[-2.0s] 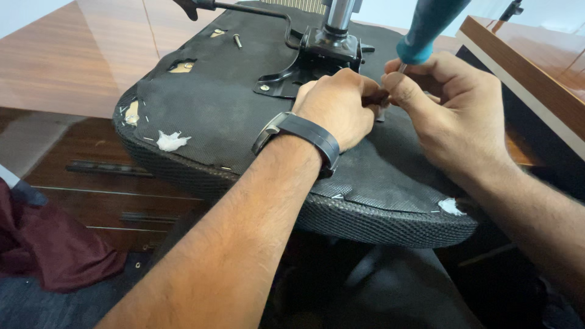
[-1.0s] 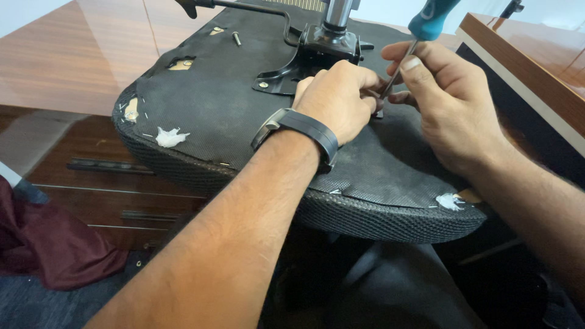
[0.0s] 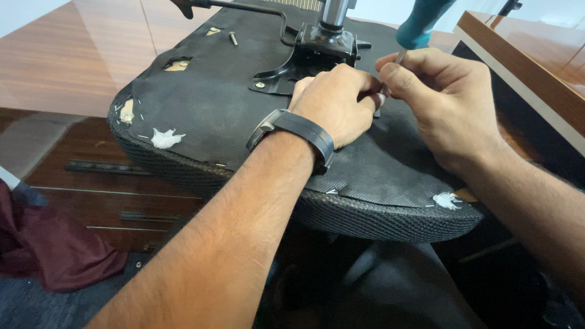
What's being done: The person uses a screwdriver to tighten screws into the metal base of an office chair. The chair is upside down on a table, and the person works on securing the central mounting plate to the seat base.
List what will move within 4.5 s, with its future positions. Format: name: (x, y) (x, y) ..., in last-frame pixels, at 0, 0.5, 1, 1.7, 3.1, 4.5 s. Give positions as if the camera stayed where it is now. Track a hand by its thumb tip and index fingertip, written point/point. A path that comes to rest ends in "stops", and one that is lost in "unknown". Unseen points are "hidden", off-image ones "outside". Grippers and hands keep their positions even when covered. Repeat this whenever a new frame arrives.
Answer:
teal-handled screwdriver: (415, 33) (404, 34) (418, 39) (417, 39) (431, 32) (445, 39)
right hand: (391, 74)/(382, 72) (390, 77)/(381, 69) (393, 81)/(392, 74) (389, 77)/(387, 79) (409, 64)/(409, 55) (408, 57)/(407, 59)

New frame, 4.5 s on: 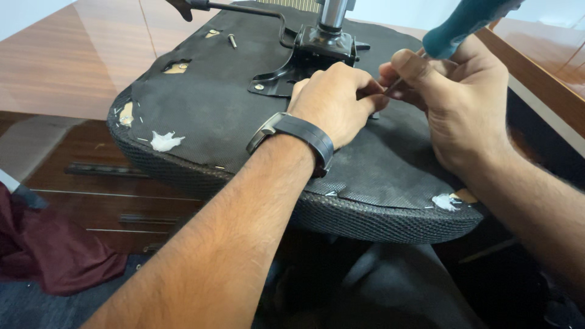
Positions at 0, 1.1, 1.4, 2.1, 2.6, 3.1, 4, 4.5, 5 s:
teal-handled screwdriver: (444, 39) (396, 49) (392, 46) (431, 29) (434, 28) (421, 36) (426, 26) (429, 29) (436, 26)
left hand: (385, 101)/(377, 98) (381, 105)/(377, 102) (376, 103)/(380, 97) (379, 116)/(380, 89) (377, 115)/(378, 85) (383, 114)/(378, 97) (373, 111)/(377, 94) (376, 113)/(375, 104) (371, 114)/(364, 106)
right hand: (407, 58)/(406, 59) (385, 83)/(385, 74) (389, 81)/(383, 76) (410, 56)/(399, 47) (412, 58)/(397, 51) (397, 65)/(393, 61) (410, 56)/(411, 53) (414, 56)/(408, 60) (423, 52)/(404, 55)

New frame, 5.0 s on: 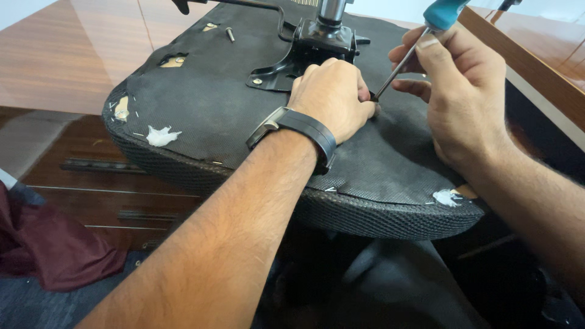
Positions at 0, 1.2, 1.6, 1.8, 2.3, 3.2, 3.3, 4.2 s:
teal-handled screwdriver: (440, 16) (439, 15) (439, 23) (432, 21) (441, 14) (432, 16) (430, 16) (429, 27)
left hand: (372, 108)/(364, 99) (378, 114)/(363, 103) (377, 109)/(372, 102) (379, 109)/(371, 103) (379, 112)/(363, 110) (379, 104)/(374, 95) (376, 100)/(374, 99) (388, 98)/(385, 96)
right hand: (425, 44)/(406, 47) (425, 51)/(411, 50) (412, 52)/(401, 50) (405, 43)/(406, 45) (421, 45)/(403, 39) (404, 56)/(396, 47) (402, 57)/(392, 44) (403, 66)/(412, 65)

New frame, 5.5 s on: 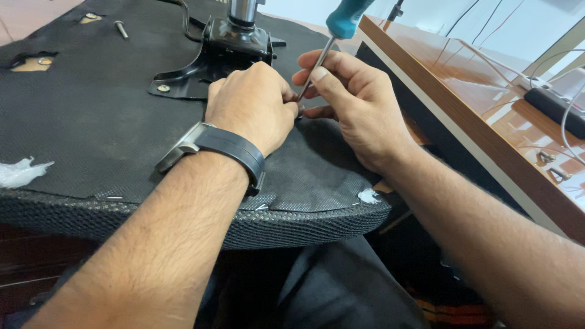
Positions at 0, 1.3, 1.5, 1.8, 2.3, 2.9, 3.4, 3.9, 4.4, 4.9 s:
teal-handled screwdriver: (342, 25) (338, 24) (335, 24) (333, 28) (334, 22) (324, 23) (334, 26) (329, 25) (330, 31) (334, 30)
left hand: (296, 107)/(291, 110) (299, 121)/(283, 112) (298, 120)/(281, 119) (296, 119)/(279, 98) (296, 122)/(279, 114) (291, 108)/(284, 109) (289, 108)/(283, 109) (277, 111)/(283, 106) (285, 114)/(286, 111) (277, 109)/(282, 99)
right hand: (316, 75)/(301, 64) (315, 66)/(317, 60) (318, 70)/(309, 66) (316, 70)/(304, 62) (315, 65)/(296, 60) (309, 71)/(292, 59) (311, 69)/(299, 59) (308, 62)/(303, 74) (311, 70)/(292, 69) (308, 69)/(309, 80)

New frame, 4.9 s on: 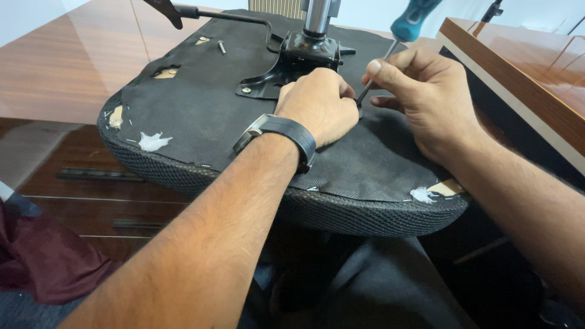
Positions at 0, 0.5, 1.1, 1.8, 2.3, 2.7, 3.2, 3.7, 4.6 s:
left hand: (345, 105)/(350, 97) (350, 103)/(350, 111) (351, 105)/(349, 113) (352, 104)/(353, 109) (351, 110)/(349, 107) (354, 104)/(355, 107) (339, 109)/(351, 107) (353, 110)/(353, 108) (358, 113)/(351, 106)
right hand: (378, 67)/(378, 78) (381, 69)/(367, 64) (381, 66)/(363, 58) (390, 59)/(374, 56) (373, 65)/(377, 77) (371, 64)/(385, 78) (378, 66)/(369, 69) (382, 64)/(368, 60) (384, 59)/(376, 70)

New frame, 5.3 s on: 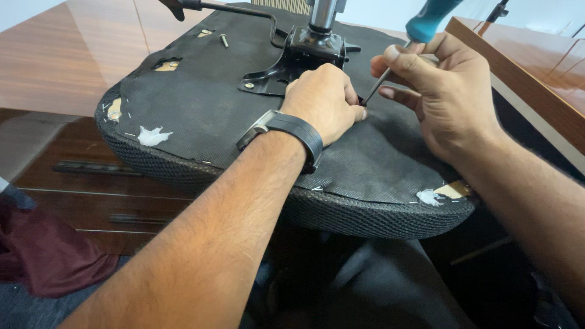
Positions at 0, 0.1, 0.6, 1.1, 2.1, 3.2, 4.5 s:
teal-handled screwdriver: (422, 27) (416, 26) (417, 21) (409, 25) (382, 41) (426, 192) (418, 144)
left hand: (365, 114)/(353, 111) (363, 114)/(352, 107) (365, 114)/(358, 107) (365, 114)/(358, 107) (370, 108)/(352, 104) (374, 115)/(337, 77) (372, 115)/(351, 99)
right hand: (397, 58)/(403, 58) (396, 54)/(402, 58) (402, 53)/(390, 49) (394, 56)/(393, 59) (386, 64)/(381, 55) (374, 132)/(348, 100) (405, 89)/(394, 87)

